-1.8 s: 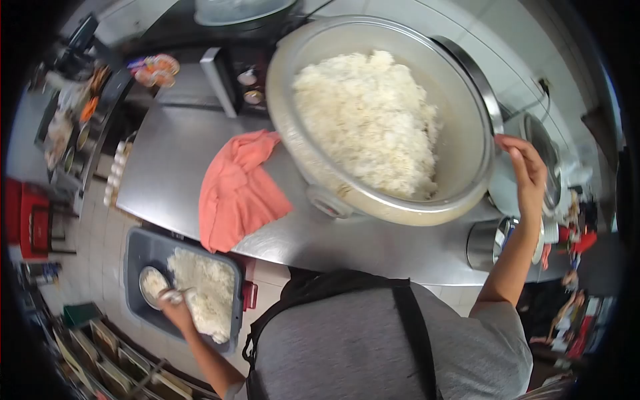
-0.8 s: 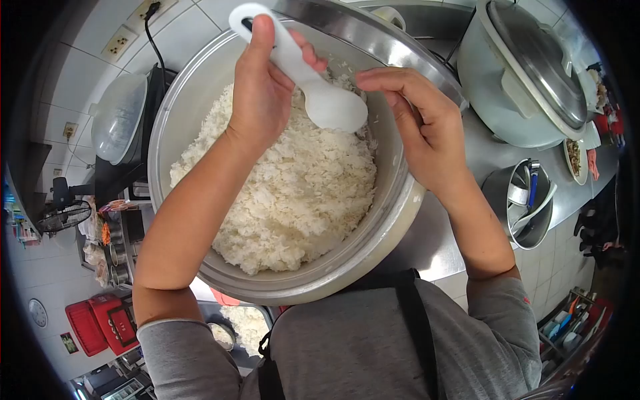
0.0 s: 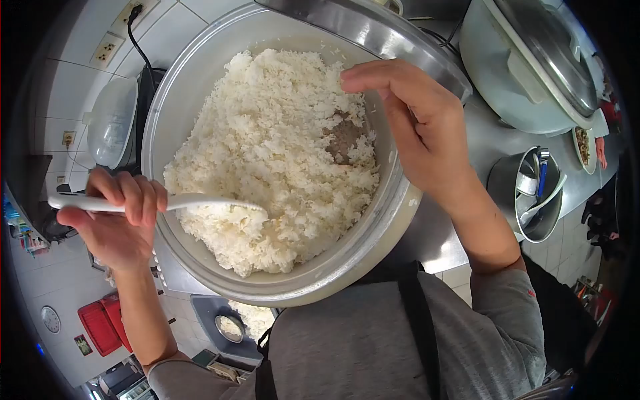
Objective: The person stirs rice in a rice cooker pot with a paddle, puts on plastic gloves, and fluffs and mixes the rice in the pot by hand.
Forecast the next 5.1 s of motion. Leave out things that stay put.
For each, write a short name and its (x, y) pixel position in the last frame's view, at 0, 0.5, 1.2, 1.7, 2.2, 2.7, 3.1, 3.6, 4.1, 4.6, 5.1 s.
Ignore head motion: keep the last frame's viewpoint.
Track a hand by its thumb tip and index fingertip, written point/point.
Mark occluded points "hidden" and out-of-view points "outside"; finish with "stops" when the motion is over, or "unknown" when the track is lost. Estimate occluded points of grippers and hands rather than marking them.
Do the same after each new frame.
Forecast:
white plastic rice paddle: (175, 201) (250, 109) (257, 98) (259, 155) (307, 149) (219, 256) (282, 110) (282, 118) (301, 136) (291, 142) (157, 154)
steel rice cooker lid: (380, 30) (346, 13) outside outside outside outside outside (412, 22) (414, 28) (412, 25) outside
left hand: (54, 223)/(113, 206) (189, 138)/(190, 111) (252, 120)/(249, 97) (210, 207)/(236, 151) (269, 196)/(293, 148) (141, 289)/(174, 257) (245, 139)/(267, 105) (246, 141)/(273, 108) (271, 140)/(272, 120) (267, 163)/(265, 144) (135, 200)/(126, 178)
right hand: (391, 98)/(359, 86) (408, 62)/(382, 40) (386, 24)/outside (387, 26)/(368, 6) (388, 23)/(365, 4) (390, 24)/(369, 10) (397, 31)/(371, 14) (398, 29)/(376, 13) (396, 29)/(373, 13) (395, 28)/(371, 12) (389, 25)/(363, 8)

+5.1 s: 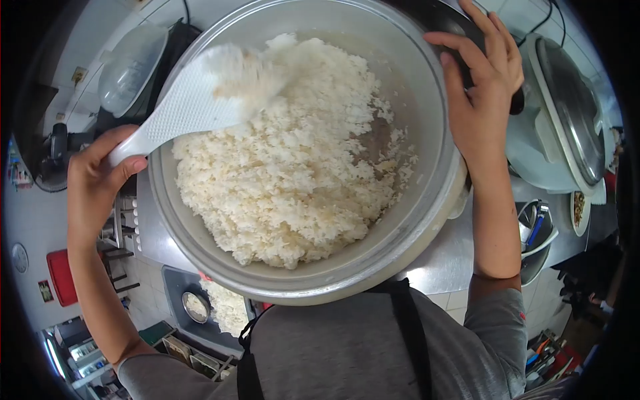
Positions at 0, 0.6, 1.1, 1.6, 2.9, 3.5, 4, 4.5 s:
white plastic rice paddle: (180, 112) (136, 180) (130, 223) (130, 215) (123, 200) (154, 300) (244, 311) hidden
steel rice cooker lid: (455, 22) (457, 52) stops
left hand: (143, 156)/(138, 129) (100, 222)/(97, 208) (105, 256)/(100, 247) (107, 246)/(100, 236) (97, 240)/(91, 230) (161, 319)/(157, 316) (249, 324)/(249, 322) (213, 275)/(204, 264)
right hand: (460, 60)/(444, 36) (401, 60)/(377, 44) (233, 167)/(240, 158) (242, 166)/(232, 155) (249, 131)/(254, 125) (214, 204)/(204, 186) (240, 294)/(231, 285) (233, 307)/(216, 285)

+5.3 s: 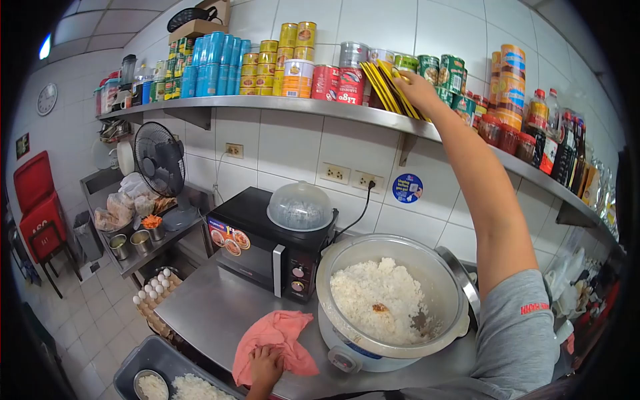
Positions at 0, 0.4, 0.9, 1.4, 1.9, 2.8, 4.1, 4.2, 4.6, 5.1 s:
pink cloth: (275, 342) (274, 345) (293, 351) stops
yellow glove packet: (402, 90) (416, 89) (412, 81) (304, 230) (320, 235) (289, 250) (408, 81) (405, 86) (414, 97) (414, 97)
clear plastic glove: hidden hidden hidden hidden hidden (385, 85) (424, 99) (416, 99) (407, 86) (360, 200)
left hand: (283, 358)/(280, 351) (283, 358)/(281, 351) (319, 316)/(307, 290) (301, 275)/(284, 236) (308, 292)/(290, 250) (285, 280)/(280, 253) (290, 291)/(289, 267) (282, 292)/(281, 272) (287, 297)/(288, 283) (337, 283)/(329, 245)
right hand: (391, 80)/(402, 71) (419, 83)/(425, 90) (466, 79)/(452, 88) (414, 198)/(384, 161) (394, 188)/(386, 192) (419, 65)/(416, 58) (410, 70)/(410, 55) (397, 66)/(401, 54) (401, 49)/(400, 51) (428, 127)/(379, 115)

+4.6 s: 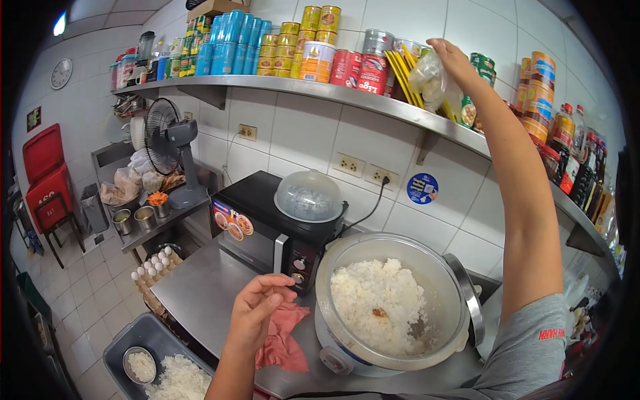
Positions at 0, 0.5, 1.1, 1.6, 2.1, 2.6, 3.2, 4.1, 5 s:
clear plastic glove: (433, 80) (372, 202) (264, 396) outside outside hidden hidden hidden hidden
left hand: (281, 297)/(284, 281) (334, 295)/(331, 248) (242, 362)/(229, 368) outside outside unknown
right hand: (430, 40)/(428, 42) (462, 125)/(405, 104) outside (277, 385)/(274, 371) outside unknown

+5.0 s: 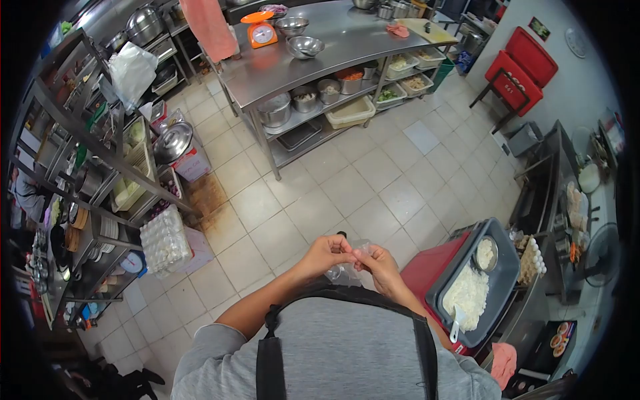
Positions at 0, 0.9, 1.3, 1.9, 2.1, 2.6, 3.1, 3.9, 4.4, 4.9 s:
clear plastic glove: (350, 265) (367, 106) (366, 75) (360, 44) (356, 31) (360, 31) (360, 38) hidden hidden hidden
clear plastic glove: hidden hidden hidden hidden hidden hidden hidden (340, 34) (329, 34) (315, 31)
left hand: (355, 258)/(350, 255) (359, 106)/(358, 103) (383, 97)/(384, 92) (374, 59)/(376, 54) (369, 50)/(368, 44) (363, 42)/(361, 40) (371, 46)/(368, 45) (334, 18)/(334, 16) (318, 18)/(317, 20) (295, 25)/(294, 27)
right hand: (356, 251)/(356, 256) (372, 118)/(365, 108) (378, 77)/(374, 72) (380, 47)/(373, 45) (379, 32)/(364, 29) (375, 27)/(358, 25) (374, 27)/(361, 32) (341, 31)/(341, 33) (341, 24)/(346, 39) (354, 13)/(355, 12)

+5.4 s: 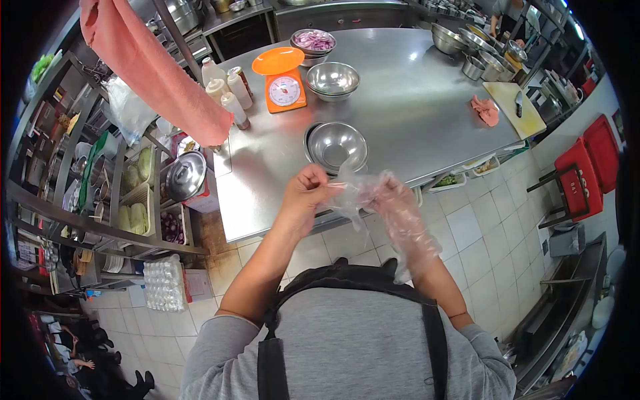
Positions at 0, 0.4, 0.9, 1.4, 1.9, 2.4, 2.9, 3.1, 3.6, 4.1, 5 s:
clear plastic glove: (350, 192) (363, 180) (354, 175) (331, 177) (335, 186) (335, 189) (337, 186) (328, 188) (311, 186) (308, 189) (310, 196)
left hand: (338, 186)/(323, 184) (339, 179)/(322, 181) (350, 190)/(352, 170) (330, 175)/(345, 160) (322, 176)/(337, 166) (318, 169)/(339, 167) (330, 162)/(351, 159) (326, 165)/(354, 167) (325, 157)/(338, 150) (309, 155)/(328, 141) (297, 154)/(316, 146)
right hand: (376, 185)/(375, 185) (386, 188)/(384, 172) (347, 219)/(319, 191) (351, 188)/(345, 165) (324, 221)/(321, 217) (320, 234)/(318, 226) (317, 236)/(311, 227) (316, 236)/(309, 227) (312, 231)/(299, 222) (307, 235)/(298, 228) (305, 250)/(294, 242)

